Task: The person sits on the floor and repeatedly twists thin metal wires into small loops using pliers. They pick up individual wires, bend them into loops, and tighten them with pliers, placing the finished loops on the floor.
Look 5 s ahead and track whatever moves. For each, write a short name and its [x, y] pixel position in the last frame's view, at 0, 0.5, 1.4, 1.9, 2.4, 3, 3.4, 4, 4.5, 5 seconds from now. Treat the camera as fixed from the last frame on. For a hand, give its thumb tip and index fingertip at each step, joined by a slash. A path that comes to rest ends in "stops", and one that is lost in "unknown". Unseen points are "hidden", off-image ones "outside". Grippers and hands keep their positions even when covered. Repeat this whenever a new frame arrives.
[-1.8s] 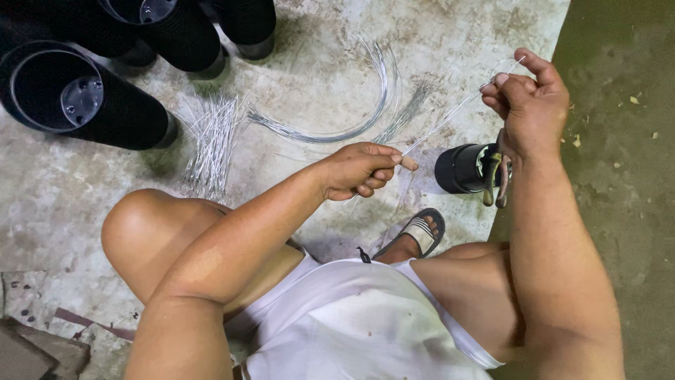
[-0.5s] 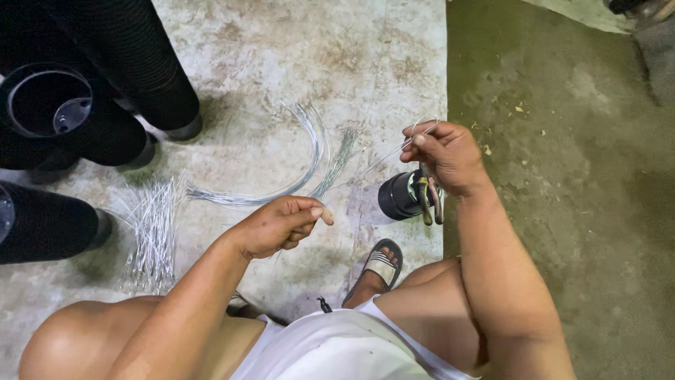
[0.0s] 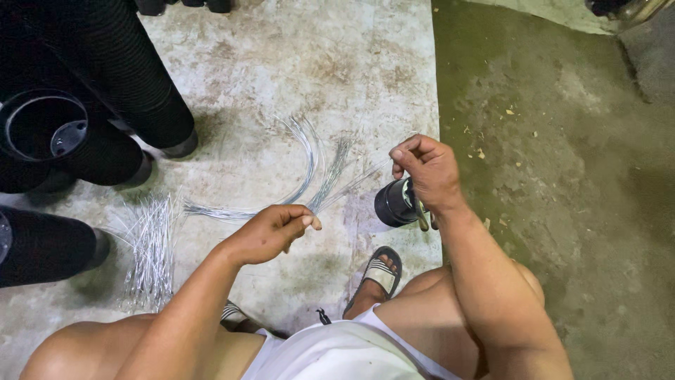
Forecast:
thin silver wire strands: [350, 185] [338, 195] [257, 226] [256, 226] [257, 230] [300, 222] [301, 220] [291, 228] [315, 234] [299, 228]
left hand: [313, 220]/[320, 229] [338, 199]/[342, 202] [329, 208]/[330, 198] [332, 209]/[333, 198] [334, 208]/[331, 204] [335, 212]/[335, 210] [327, 206]/[330, 208] [324, 212]/[323, 206] [333, 239]/[337, 235] [325, 218]/[327, 213]
right hand: [394, 153]/[395, 158] [349, 184]/[351, 189] [358, 198]/[347, 197] [348, 200]/[347, 208] [344, 200]/[346, 206] [361, 195]/[358, 195] [350, 209]/[350, 205] [335, 229]/[337, 224] [348, 221]/[348, 226] [343, 224]/[339, 227]

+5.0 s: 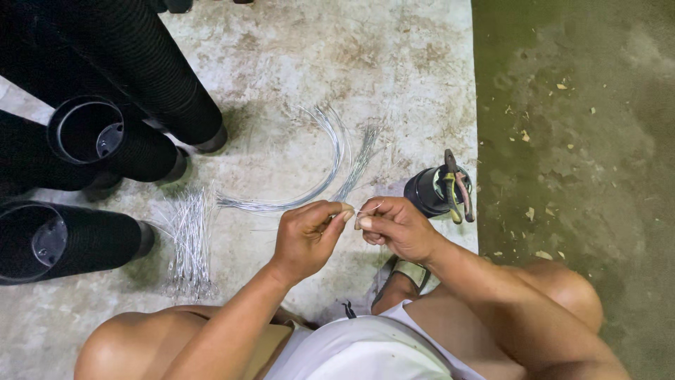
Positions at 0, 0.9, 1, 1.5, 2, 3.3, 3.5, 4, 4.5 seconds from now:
thin silver wire strands: [322, 225] [302, 235] [304, 236] [309, 226] [285, 229] [275, 224] [282, 230] [293, 239] [294, 243]
left hand: [346, 215]/[348, 210] [351, 227]/[353, 223] [355, 233]/[355, 229] [352, 227]/[353, 222] [341, 215]/[345, 207] [339, 224]/[344, 218] [336, 221]/[338, 217] [345, 229]/[342, 227] [349, 241]/[346, 238]
right hand: [366, 221]/[363, 224] [368, 223]/[371, 219] [373, 223]/[373, 219] [369, 223]/[366, 226] [361, 221]/[362, 220] [360, 221]/[360, 227] [357, 228]/[357, 235] [358, 234]/[359, 221] [369, 239]/[367, 236]

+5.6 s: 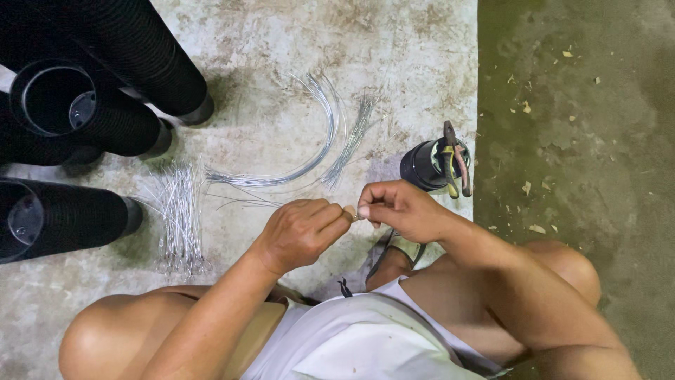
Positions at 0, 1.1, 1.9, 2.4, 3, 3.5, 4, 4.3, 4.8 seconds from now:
thin silver wire strands: [281, 206] [342, 218] [303, 120] [311, 126] [322, 119] [320, 86] [324, 80] [337, 103] [341, 98]
pliers with worn handles: [454, 156] [454, 156] [454, 156] [454, 156] [449, 148] [436, 126] [358, 183] [351, 193] [345, 197]
left hand: [343, 226]/[343, 223] [343, 225]/[339, 230] [363, 219]/[351, 178] [343, 203]/[343, 194] [323, 198]/[325, 185] [306, 178]/[305, 175] [296, 182]/[295, 175] stops
right hand: [362, 213]/[365, 220] [363, 223]/[375, 220] [359, 194]/[349, 189] [352, 194]/[353, 195] [447, 179]/[472, 152] [434, 149]/[451, 140] [364, 212]/[368, 214] [357, 221]/[360, 219] [352, 222]/[358, 216]

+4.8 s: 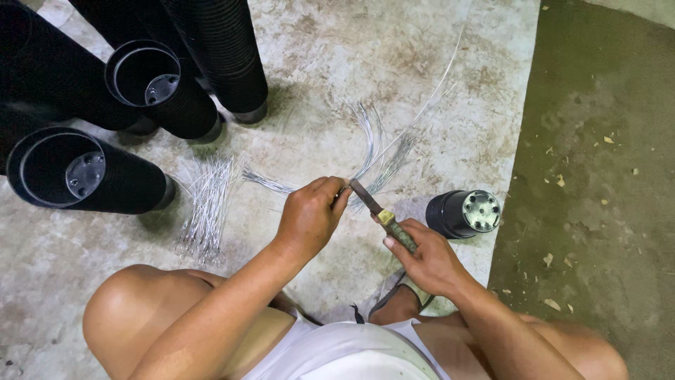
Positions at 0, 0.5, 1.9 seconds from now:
left hand: [348, 192]/[344, 186] [345, 192]/[341, 193] [347, 191]/[351, 200]
right hand: [387, 241]/[391, 237] [385, 241]/[390, 237] [387, 245]/[376, 225]

